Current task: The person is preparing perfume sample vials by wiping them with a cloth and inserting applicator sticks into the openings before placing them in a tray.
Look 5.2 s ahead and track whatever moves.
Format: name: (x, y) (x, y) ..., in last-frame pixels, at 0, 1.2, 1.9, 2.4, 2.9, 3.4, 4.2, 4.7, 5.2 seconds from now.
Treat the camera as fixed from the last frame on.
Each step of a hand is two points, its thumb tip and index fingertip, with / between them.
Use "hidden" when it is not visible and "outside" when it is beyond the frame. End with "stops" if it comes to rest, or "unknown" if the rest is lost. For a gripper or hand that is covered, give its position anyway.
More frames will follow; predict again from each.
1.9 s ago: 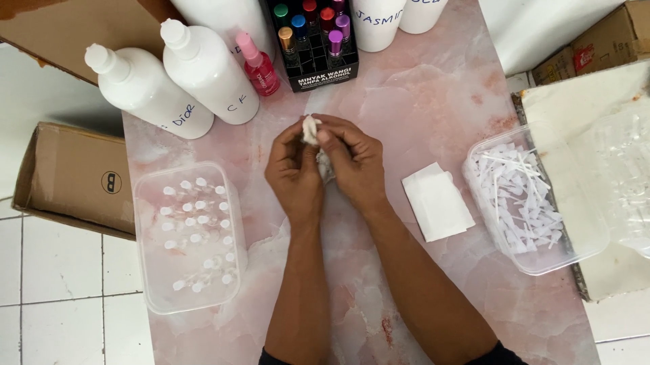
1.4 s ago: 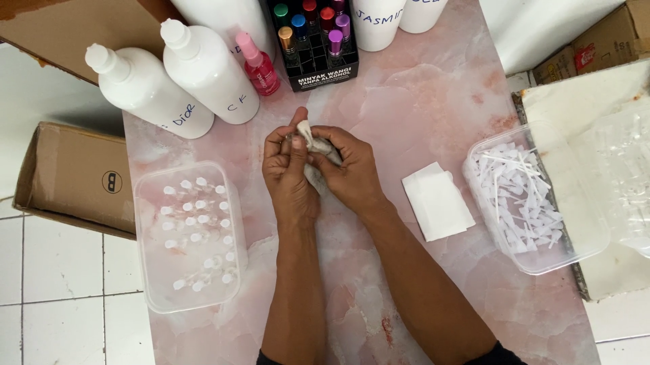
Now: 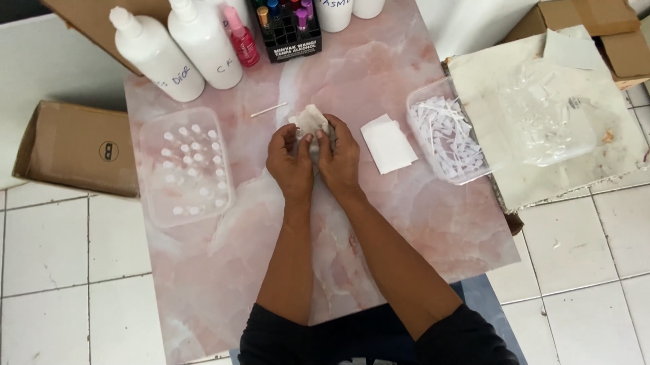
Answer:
off-white wiping cloth: (310, 124) (324, 192) stops
white cotton swab: (269, 109) (265, 108) (303, 128) (305, 137) (319, 140) (309, 131) (299, 128) (299, 124) (297, 116)
small clear glass vial: hidden (296, 149) (283, 142) (287, 142) (313, 145) (294, 135) (289, 130) (288, 126) (290, 122)
left hand: (308, 135)/(294, 126) (301, 148)/(295, 140) (287, 141)/(285, 131) (291, 140)/(289, 129) (313, 142)/(315, 130) (298, 135)/(293, 125) (290, 129)/(289, 120) stops
right hand: (320, 131)/(325, 116) (281, 106)/(276, 101) (320, 125)/(314, 129) (319, 131)/(315, 136) (326, 136)/(320, 138) (324, 132)/(310, 125) (306, 131)/(303, 134) (307, 127)/(300, 129) (314, 117)/(303, 112)

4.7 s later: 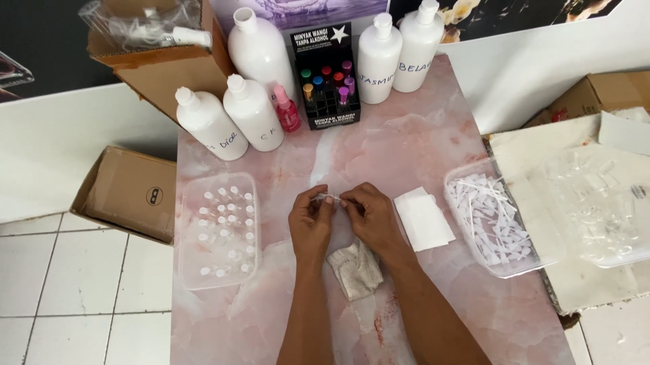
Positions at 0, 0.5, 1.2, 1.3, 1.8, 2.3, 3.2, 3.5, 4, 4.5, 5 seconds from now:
white cotton swab: (336, 198) (335, 191) (336, 191) (334, 192) (339, 193) (342, 190) (324, 192) (333, 191) (336, 193) (335, 191) (338, 196)
left hand: (327, 199)/(325, 187) (326, 198)/(325, 187) (330, 199)/(320, 191) (327, 197)/(319, 190) (324, 193)/(321, 189) (330, 195)/(323, 194) (317, 194)/(305, 182) (315, 192)/(315, 184) (323, 195)/(318, 184) (313, 189)/(321, 190) (326, 198)/(320, 188)
right hand: (344, 200)/(336, 201) (351, 191)/(340, 185) (351, 186)/(342, 196) (349, 186)/(339, 195) (351, 184)/(341, 203) (357, 181)/(346, 193) (336, 195)/(329, 193) (343, 191)/(338, 188) (345, 190)/(338, 190) (343, 189)/(339, 186) (347, 190)/(339, 195)

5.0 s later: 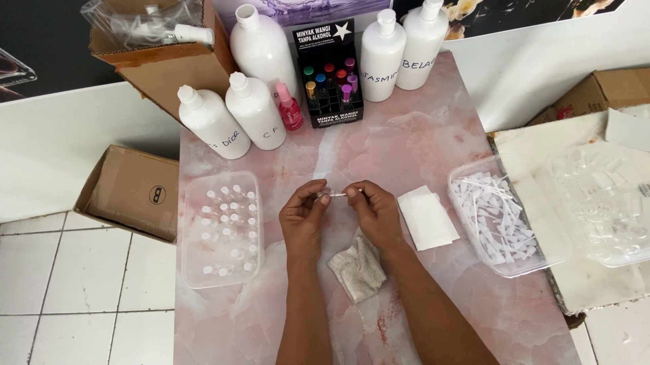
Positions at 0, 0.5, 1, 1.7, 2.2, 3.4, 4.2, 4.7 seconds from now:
left hand: (329, 196)/(323, 186) (331, 196)/(321, 183) (325, 192)/(321, 185) (332, 189)/(336, 193) (297, 186)/(329, 182) (325, 190)/(329, 184) stops
right hand: (350, 188)/(342, 193) (358, 180)/(348, 184) (355, 184)/(354, 177) (354, 184)/(357, 178) (359, 180)/(363, 176) (354, 184)/(358, 180) (348, 188)/(351, 186) (356, 183)/(361, 182)

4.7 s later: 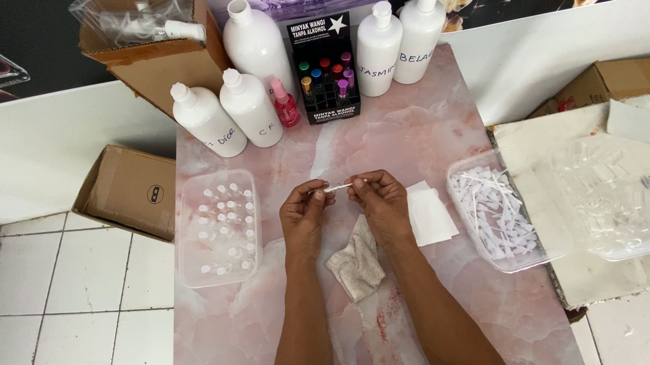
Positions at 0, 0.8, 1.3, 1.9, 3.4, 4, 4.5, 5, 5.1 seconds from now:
left hand: (321, 190)/(322, 183) (324, 192)/(316, 175) (318, 188)/(317, 178) (319, 192)/(310, 181) (319, 195)/(307, 186) (323, 191)/(322, 183) (324, 196)/(318, 186) (290, 186)/(320, 183) (310, 186)/(327, 189)

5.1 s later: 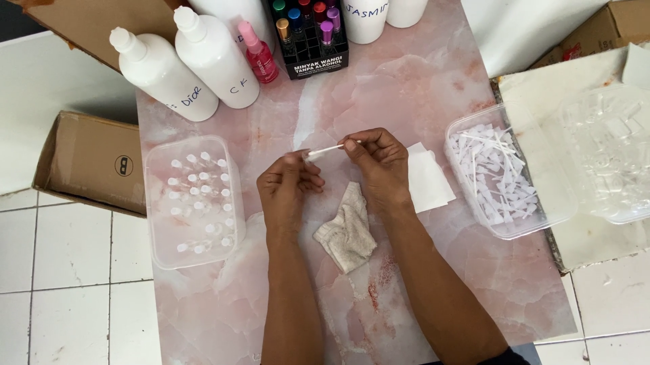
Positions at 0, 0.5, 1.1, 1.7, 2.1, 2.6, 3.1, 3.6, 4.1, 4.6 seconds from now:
white cotton swab: (333, 148) (327, 156) (332, 149) (332, 150) (331, 149) (326, 154) (323, 159) (345, 145) (328, 149) (339, 157)
small clear glass vial: (307, 156) (309, 158) (315, 157) (306, 160) (306, 159) (311, 157) (306, 162) (312, 161) (316, 152) (322, 160)
left hand: (291, 152)/(310, 154) (302, 158)/(299, 153) (276, 152)/(296, 141) (312, 163)/(304, 151) (265, 153)/(297, 140) (308, 158)/(307, 150) (315, 163)/(307, 153) (325, 166)/(317, 146) (320, 163)/(310, 145) (323, 169)/(324, 153)
right hand: (344, 140)/(351, 137) (332, 149)/(338, 144) (341, 144)/(348, 140) (344, 144)/(350, 139) (343, 143)/(348, 139) (330, 153)/(336, 147) (330, 155)/(335, 148) (357, 132)/(360, 131) (331, 150)/(328, 145) (330, 157)/(326, 152)

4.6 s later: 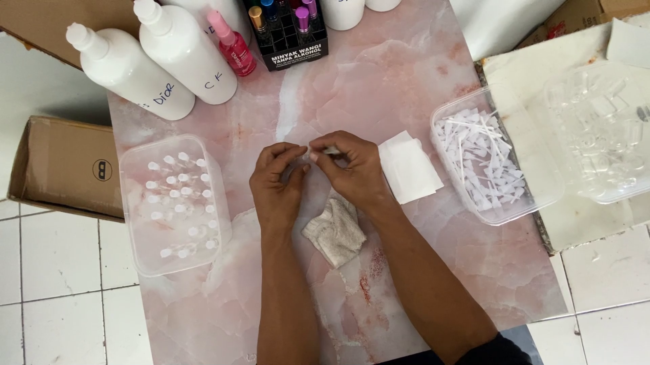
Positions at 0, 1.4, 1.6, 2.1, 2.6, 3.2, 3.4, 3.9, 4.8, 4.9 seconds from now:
white cotton swab: (322, 152) (311, 147) (301, 153) (312, 148) (307, 152) (313, 148) (304, 152) stops
small clear glass vial: (305, 156) (297, 154) (285, 154) (285, 156) (287, 155) (294, 159) (289, 155) (285, 157) (291, 161) (292, 160)
left hand: (307, 165)/(306, 148) (292, 156)/(295, 143) (289, 158)/(280, 142) (279, 154)/(280, 145) (281, 154)/(283, 148) (298, 161)/(293, 147) (288, 157)/(289, 144) (263, 150)/(269, 130) (274, 146)/(297, 150) (276, 151)/(292, 145)
right hand: (312, 153)/(308, 147) (312, 143)/(316, 137) (307, 150)/(310, 142) (322, 139)/(325, 132) (310, 148)/(314, 141) (318, 142)/(322, 136) (312, 146)/(317, 139) (319, 143)/(323, 137) (310, 150)/(317, 140) (315, 146)/(321, 139)

